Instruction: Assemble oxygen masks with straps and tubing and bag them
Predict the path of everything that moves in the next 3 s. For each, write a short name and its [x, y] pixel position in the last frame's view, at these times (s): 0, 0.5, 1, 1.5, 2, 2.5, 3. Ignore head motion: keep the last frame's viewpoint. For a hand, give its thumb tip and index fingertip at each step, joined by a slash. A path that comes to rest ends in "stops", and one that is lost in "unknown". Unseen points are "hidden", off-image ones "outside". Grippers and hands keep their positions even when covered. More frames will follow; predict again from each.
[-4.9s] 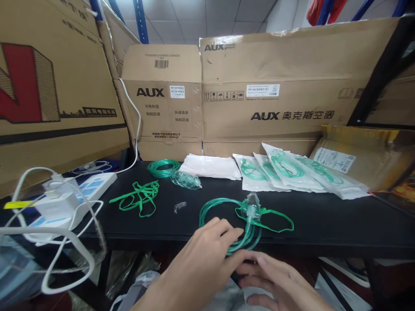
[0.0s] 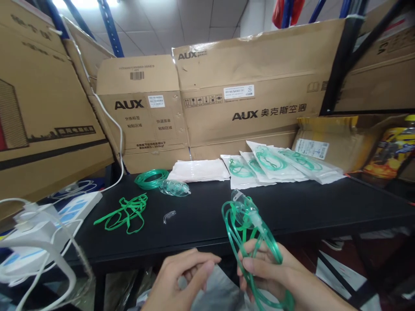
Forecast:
oxygen mask with green strap and coiled tubing: [250, 232] [244, 234] [241, 240] [241, 249] [237, 256] [236, 258] [240, 249]
white plastic packaging bag: [200, 169] [198, 169] [199, 168] [218, 177] [222, 189] stops
left hand: [215, 264]/[221, 262] [224, 178]/[221, 172] [215, 164]/[215, 166] [219, 196]/[224, 190] [219, 224]/[223, 218] [222, 219]/[228, 211] [235, 205]/[233, 211]
right hand: [243, 263]/[240, 260] [241, 270]/[236, 268] [242, 281]/[236, 277] [250, 310]/[243, 300] outside/[246, 310] outside outside/[247, 298]

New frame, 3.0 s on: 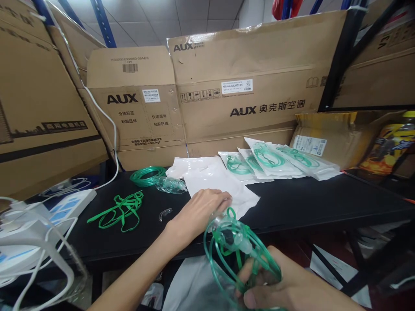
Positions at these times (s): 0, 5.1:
white plastic packaging bag: [219, 187] [275, 145]
clear oxygen mask: [172, 184] [164, 183]
left hand: [232, 202]/[229, 208] [207, 229]/[217, 222]
right hand: outside/[243, 294] [171, 192]/[166, 173]

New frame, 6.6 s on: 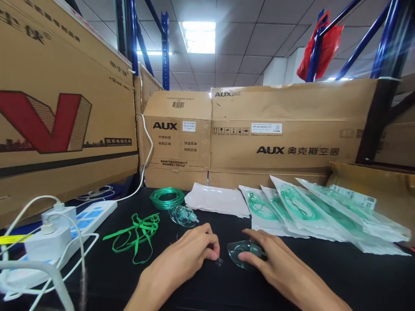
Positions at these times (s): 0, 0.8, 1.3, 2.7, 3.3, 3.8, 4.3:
clear oxygen mask: [245, 254] [246, 257] [249, 249] [248, 224] [252, 238] stops
small metal nose clip: [219, 260] [231, 253] [233, 241] [240, 211] [245, 222] stops
left hand: [211, 253]/[217, 261] [228, 247]/[232, 255] [236, 245]/[234, 236] [238, 220]/[236, 229] [240, 231]/[246, 224] [243, 233]/[246, 229] [240, 231]/[238, 235]
right hand: [245, 254]/[244, 232] [242, 253]/[237, 239] [243, 245]/[235, 238] [248, 232]/[248, 207] [248, 236]/[247, 230] [248, 241]/[250, 238] [252, 242]/[252, 239]

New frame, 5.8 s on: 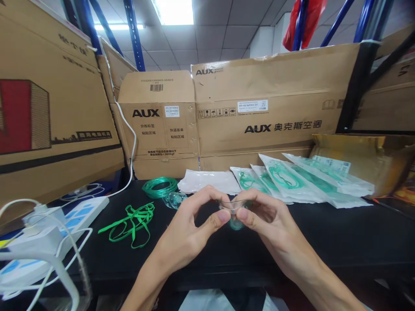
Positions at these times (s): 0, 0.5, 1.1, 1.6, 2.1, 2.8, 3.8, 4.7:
clear oxygen mask: [235, 213] [230, 222] [232, 203] [229, 201] [236, 206] [228, 232] [247, 223] [259, 215]
small metal nose clip: [233, 206] [231, 213] [229, 193] [226, 193] [230, 200] [228, 227] [242, 219] [254, 212]
green elastic strap: [137, 224] [137, 224] [137, 224] [137, 224] [137, 224] [138, 222] [215, 179] [236, 231]
left hand: [233, 211]/[230, 213] [236, 219]/[230, 219] [228, 196]/[224, 199] [228, 195]/[236, 204] [211, 211]/[217, 210] [130, 206]/[136, 206] [203, 130]/[205, 130] [234, 241]/[240, 248]
right hand: [235, 212]/[235, 213] [232, 218]/[235, 223] [222, 206]/[230, 187] [231, 202]/[224, 190] [237, 207]/[229, 198] [231, 234]/[222, 220] [249, 225]/[239, 213] [255, 219]/[250, 206]

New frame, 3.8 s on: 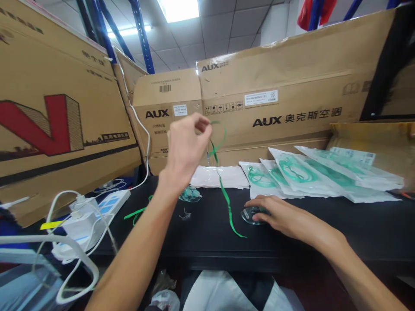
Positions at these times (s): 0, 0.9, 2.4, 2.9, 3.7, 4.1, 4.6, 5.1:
clear oxygen mask: [254, 214] [266, 208] [259, 207] [258, 207] [258, 190] [251, 194] stops
small metal nose clip: [248, 211] [261, 205] hidden hidden hidden hidden hidden hidden
green elastic strap: [219, 173] [242, 221] [227, 202] [221, 201] stops
left hand: [207, 127]/[210, 126] [240, 230]/[246, 237] [259, 227]/[260, 228] [253, 218]/[258, 221] [240, 200]/[243, 202] stops
right hand: [256, 216]/[246, 206] [262, 211]/[258, 199] [259, 223]/[258, 225] [257, 217]/[258, 223] [255, 189]/[254, 186] [250, 192]/[249, 189] stops

